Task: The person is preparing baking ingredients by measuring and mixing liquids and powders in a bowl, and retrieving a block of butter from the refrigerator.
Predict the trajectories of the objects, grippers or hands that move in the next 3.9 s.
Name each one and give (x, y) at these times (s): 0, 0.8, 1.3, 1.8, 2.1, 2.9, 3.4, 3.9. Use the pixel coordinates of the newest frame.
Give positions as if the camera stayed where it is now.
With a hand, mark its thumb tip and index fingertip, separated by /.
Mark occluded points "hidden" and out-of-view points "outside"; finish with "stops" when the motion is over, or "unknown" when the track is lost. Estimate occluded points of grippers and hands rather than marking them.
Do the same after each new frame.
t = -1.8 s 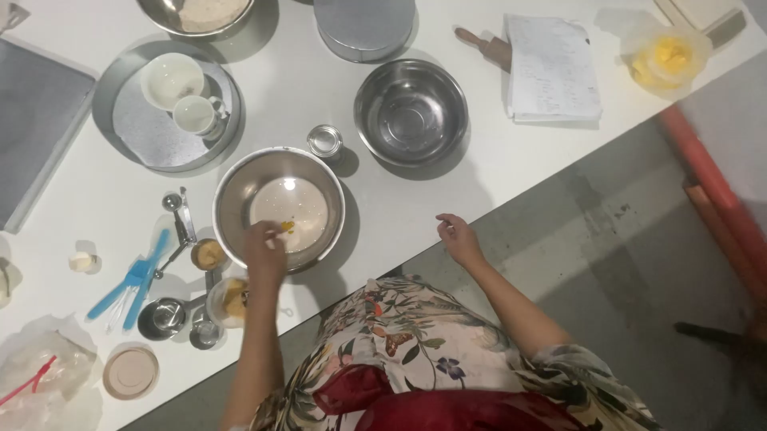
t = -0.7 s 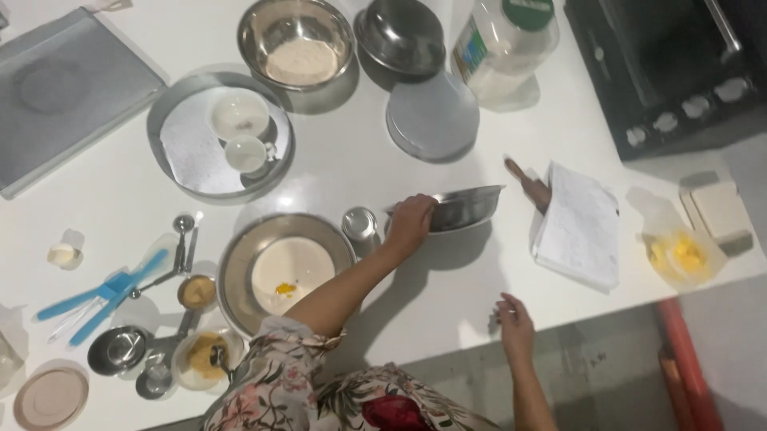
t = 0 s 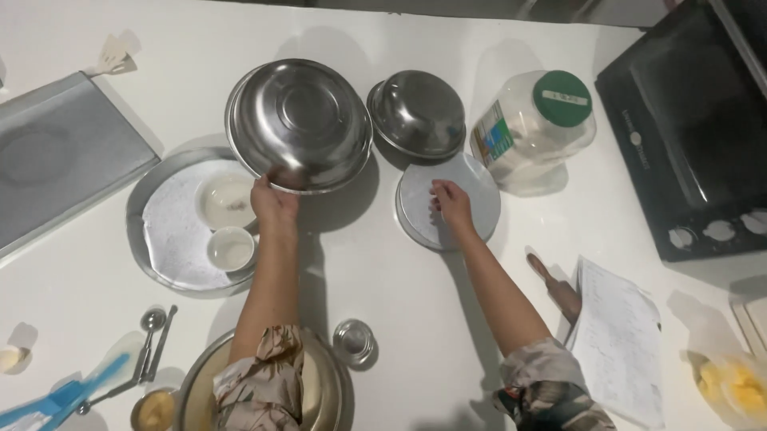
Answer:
medium empty steel bowl: (417, 114) (435, 77) (426, 100) (424, 113) (421, 114) (422, 155) (396, 218) (444, 170)
small steel bowl of dough: hidden (421, 113) (421, 113) (421, 113) (428, 128) (436, 181) (407, 267) (374, 247)
small round grey cake tin: (448, 201) (448, 201) (448, 201) (448, 201) (450, 206) (517, 200) (526, 209) (526, 209)
left hand: (262, 177)/(276, 165) (267, 170)/(279, 176) (284, 165)/(292, 191) (396, 162)/(388, 160) (402, 151)/(397, 150) (405, 191)/(398, 190) (367, 260)/(366, 255) (336, 270)/(328, 269)
right hand: (435, 188)/(432, 185) (480, 101)/(475, 104) (462, 123)/(456, 128) (451, 149)/(442, 156) (439, 195)/(442, 183) (492, 206)/(504, 183) (451, 247)/(448, 210) (471, 209)/(468, 207)

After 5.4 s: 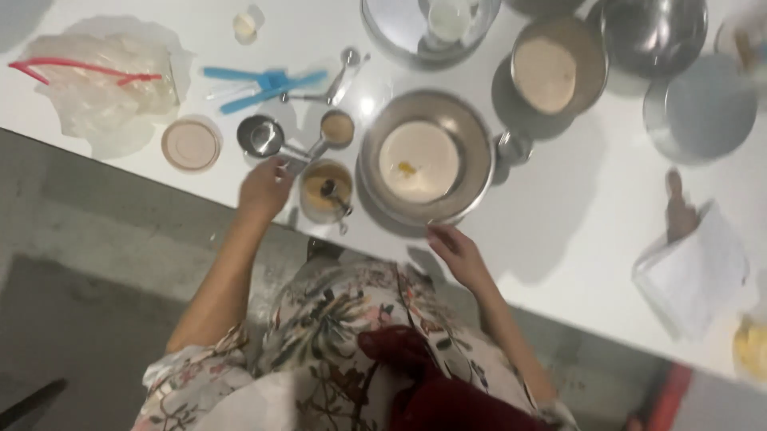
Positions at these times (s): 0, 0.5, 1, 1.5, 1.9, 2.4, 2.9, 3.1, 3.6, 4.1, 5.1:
metal spoon: (334, 198) (337, 197) (347, 201) (334, 191) (341, 209) (351, 214) (358, 212) (357, 213) (359, 214) (366, 202) (352, 143)
plastic tub of brown sugar: (326, 190) (332, 194) (334, 194) (315, 192) (314, 198) (317, 195) (306, 194) stops
left hand: (292, 173)/(282, 153) (312, 212)/(315, 192) (324, 187)/(323, 173) (320, 191)/(325, 172) (326, 193)/(325, 178) (316, 188)/(323, 173) (329, 148)/(323, 141) (326, 157)/(315, 149) (320, 147)/(317, 138) (308, 128)/(310, 128) (305, 136)/(305, 139)
right hand: (433, 239)/(432, 224) (341, 204)/(347, 198) (350, 207)/(351, 201) (343, 220)/(328, 201) (342, 225)/(343, 216) (370, 219)/(363, 219) (386, 223)/(378, 222) (386, 226)/(377, 225) (388, 227)/(378, 224) (394, 219)/(385, 215) (352, 180)/(352, 169)

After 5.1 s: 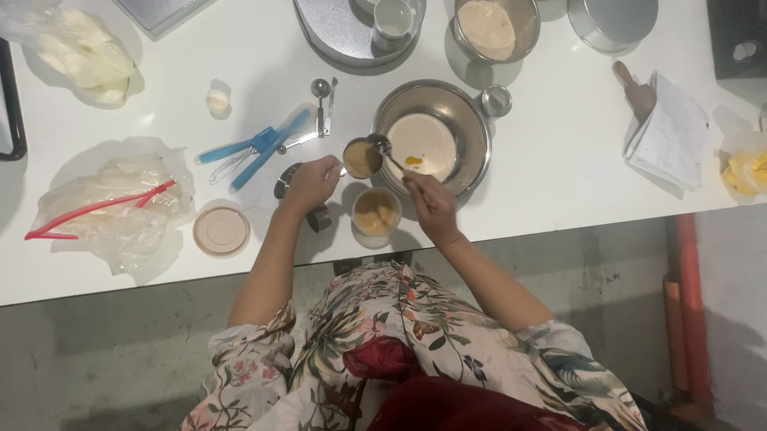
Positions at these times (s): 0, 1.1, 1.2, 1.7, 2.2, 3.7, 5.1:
set of steel measuring cups: (324, 180) (321, 213) (323, 216) (329, 216) (324, 215) (333, 227) (344, 225)
metal spoon: (388, 154) (374, 202) (372, 204) (372, 220) (375, 219) (383, 214) (389, 205)
left hand: (338, 168)/(337, 172) (337, 203)/(334, 203) (340, 207)/(336, 205) (345, 207)/(342, 202) (339, 205)/(339, 203) (350, 224)/(348, 226) (355, 218)/(354, 220)
right hand: (408, 184)/(403, 175) (384, 213)/(381, 205) (382, 216)/(378, 209) (381, 219)/(377, 218) (402, 207)/(395, 212) (387, 232)/(388, 229) (411, 227)/(407, 218)

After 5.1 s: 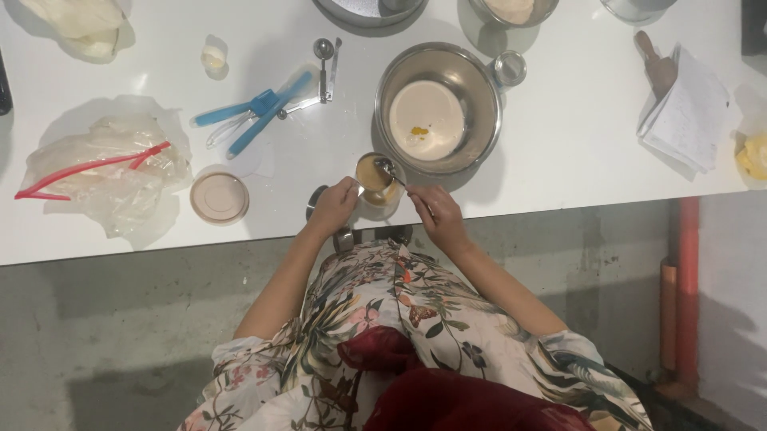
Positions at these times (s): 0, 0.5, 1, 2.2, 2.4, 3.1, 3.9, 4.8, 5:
set of steel measuring cups: (344, 195) (344, 186) (346, 126) (362, 119) (363, 105) (376, 140) (218, 244) (331, 143) (373, 137)
metal spoon: (392, 174) (425, 174) (394, 191) stops
blue silicone spatula: (271, 113) (271, 113) (271, 113) (271, 113) (271, 113) (271, 113) (265, 115) (443, 103) (487, 114)
left hand: (356, 188)/(355, 190) (358, 187)/(355, 176) (381, 136)/(387, 121) (396, 108)/(404, 100) (394, 122)/(407, 113) (405, 143)/(410, 129) (202, 229)/(205, 218) (333, 115)/(335, 102) (396, 107)/(396, 96)
right hand: (414, 198)/(410, 188) (453, 186)/(444, 184) (411, 198)/(407, 195) (422, 181)/(426, 167) (456, 150)/(454, 142) (447, 133)/(440, 118) (273, 143)/(262, 121) (466, 135)/(466, 114) (503, 139)/(499, 115)

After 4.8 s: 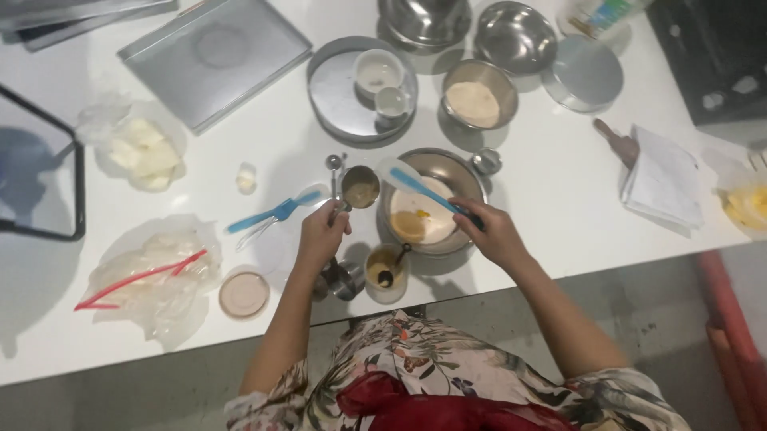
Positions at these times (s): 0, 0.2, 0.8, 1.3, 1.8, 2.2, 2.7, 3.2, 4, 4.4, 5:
set of steel measuring cups: (344, 236) (379, 228) (393, 217) (397, 207) (397, 202) (396, 200) (405, 183) (411, 184) (392, 192) stops
blue silicone spatula: (431, 196) (471, 201) (493, 201) (509, 194) (505, 200) (524, 193) (523, 202) (498, 200) (505, 223) (507, 201) (501, 202)
left hand: (344, 214)/(345, 203) (396, 202)/(395, 193) (419, 199)/(420, 195) (425, 192)/(431, 181) (426, 187)/(430, 177) (427, 188)/(431, 180) (427, 190)/(442, 174) (439, 181)/(447, 167) (417, 177)/(422, 166) (422, 184)/(424, 178) (415, 183)/(421, 177)
right hand: (457, 219)/(454, 201) (488, 219)/(481, 200) (505, 215)/(496, 207) (521, 224)/(502, 193) (514, 225)/(497, 196) (526, 206)/(516, 190) (517, 213)/(512, 197) (493, 213)/(488, 200) (506, 234)/(501, 224) (500, 217)/(488, 193) (497, 219)/(481, 190)

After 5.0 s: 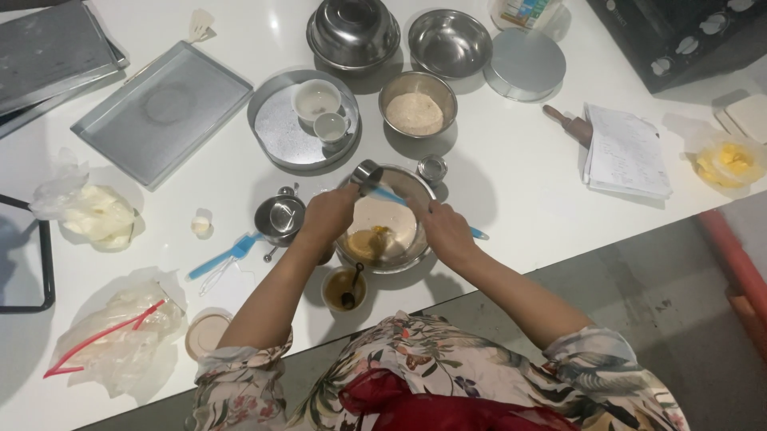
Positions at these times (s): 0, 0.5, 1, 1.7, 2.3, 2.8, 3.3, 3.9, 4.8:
set of steel measuring cups: (319, 210) (320, 202) (322, 208) (313, 220) (316, 223) (315, 212) (320, 210) (274, 266) (285, 251)
blue silicone spatula: (418, 208) (421, 200) (394, 209) (418, 213) (415, 214) (421, 212) (419, 222) (431, 247) (443, 251)
left hand: (344, 202)/(350, 195) (348, 198)/(352, 195) (350, 190)/(355, 179) (331, 195)/(333, 185) (346, 212)/(349, 210) (343, 218)/(348, 212) (350, 214)/(352, 212) (289, 239)/(282, 240) (277, 230)/(267, 229)
right hand: (431, 224)/(410, 198) (422, 206)/(417, 184) (405, 221)/(399, 215) (430, 235)/(426, 227) (422, 227)/(405, 205) (428, 220)/(409, 209) (426, 231)/(408, 211) (446, 268)/(436, 249) (457, 277)/(454, 261)

